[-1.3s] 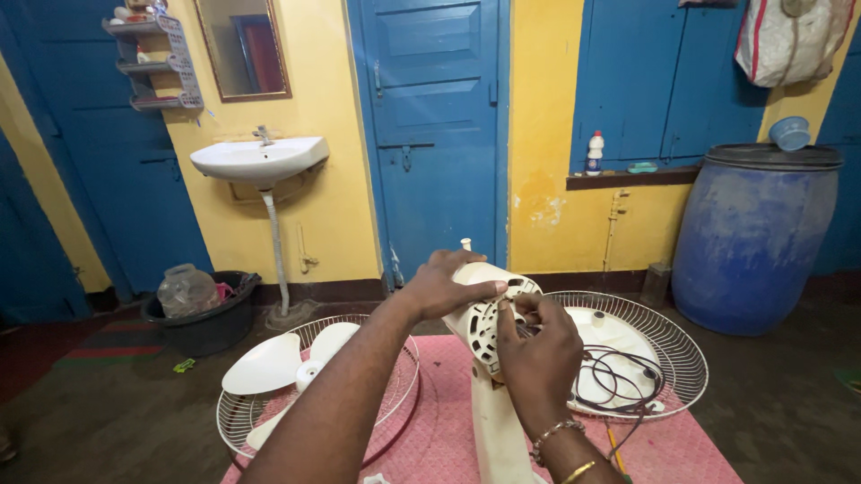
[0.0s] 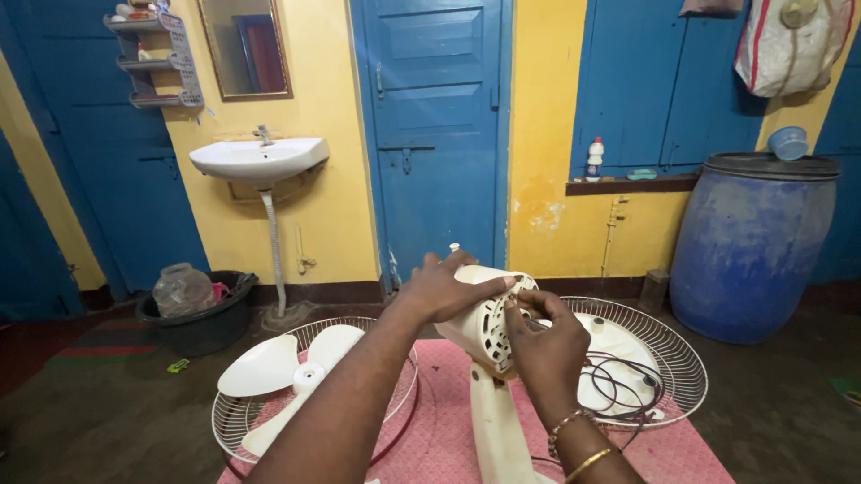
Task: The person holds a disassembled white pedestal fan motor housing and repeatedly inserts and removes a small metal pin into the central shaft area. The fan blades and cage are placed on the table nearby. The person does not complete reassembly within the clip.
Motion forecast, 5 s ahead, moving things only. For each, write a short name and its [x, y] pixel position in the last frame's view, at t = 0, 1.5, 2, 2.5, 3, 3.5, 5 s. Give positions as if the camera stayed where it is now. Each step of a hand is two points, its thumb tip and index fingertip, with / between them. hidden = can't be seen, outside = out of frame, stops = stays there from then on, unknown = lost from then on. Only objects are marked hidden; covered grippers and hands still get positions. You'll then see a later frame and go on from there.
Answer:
left hand: [509, 289]/[467, 257] [512, 287]/[470, 257] [498, 287]/[470, 258] [486, 286]/[470, 260] [483, 282]/[477, 260] stops
right hand: [511, 303]/[521, 299] [513, 301]/[521, 299] [539, 301]/[528, 305] [592, 450]/[598, 460] outside outside/[590, 480] [458, 370]/[525, 337]

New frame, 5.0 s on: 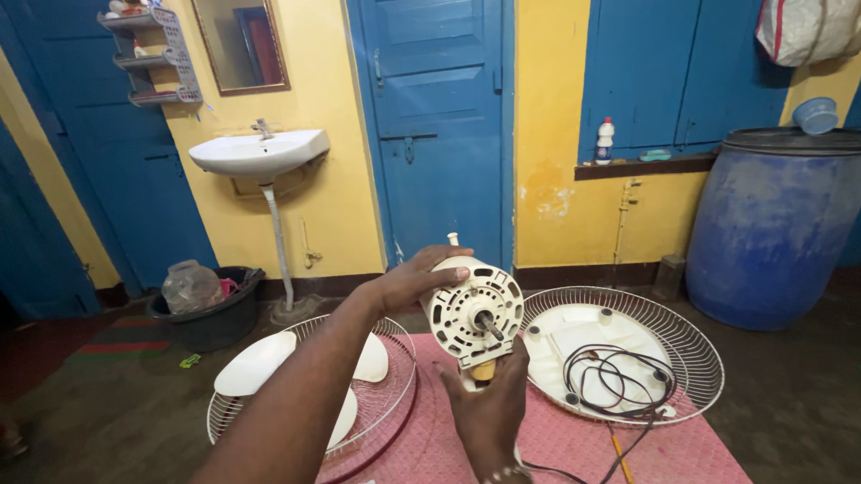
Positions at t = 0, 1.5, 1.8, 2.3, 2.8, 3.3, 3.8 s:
left hand: [463, 273]/[469, 252] [467, 263]/[470, 265] [466, 284]/[465, 262] [472, 279]/[468, 259] [460, 273]/[462, 256] [455, 273]/[455, 254] [454, 273]/[452, 255]
right hand: [442, 369]/[515, 333] [446, 365]/[495, 345] [449, 363]/[496, 336] [443, 355]/[487, 332] [445, 378]/[498, 341] [531, 421]/[527, 419] [511, 410]/[511, 404]

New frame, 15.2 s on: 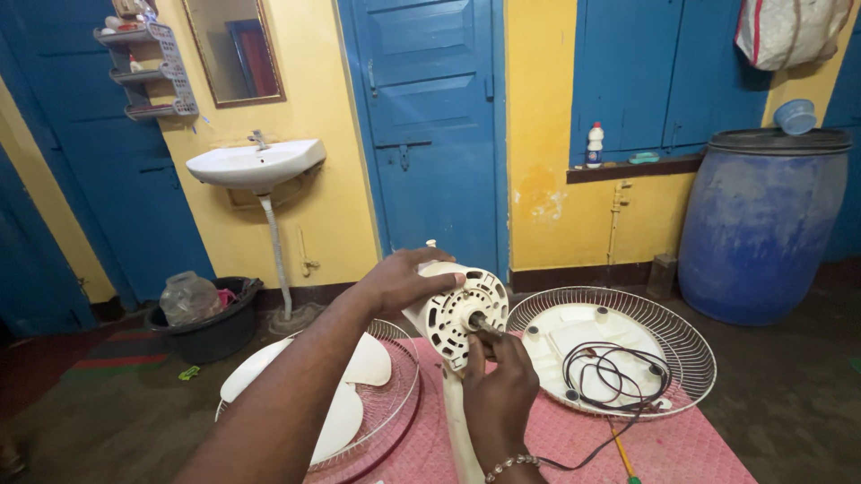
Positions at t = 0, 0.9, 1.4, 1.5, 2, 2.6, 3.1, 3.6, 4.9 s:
right hand: [473, 341]/[481, 337] [469, 341]/[480, 340] [470, 337]/[483, 340] [469, 339]/[484, 338] [470, 338]/[481, 336] [469, 340]/[481, 336] [467, 342]/[479, 337] [470, 340]/[481, 339] [554, 477]/[554, 467]

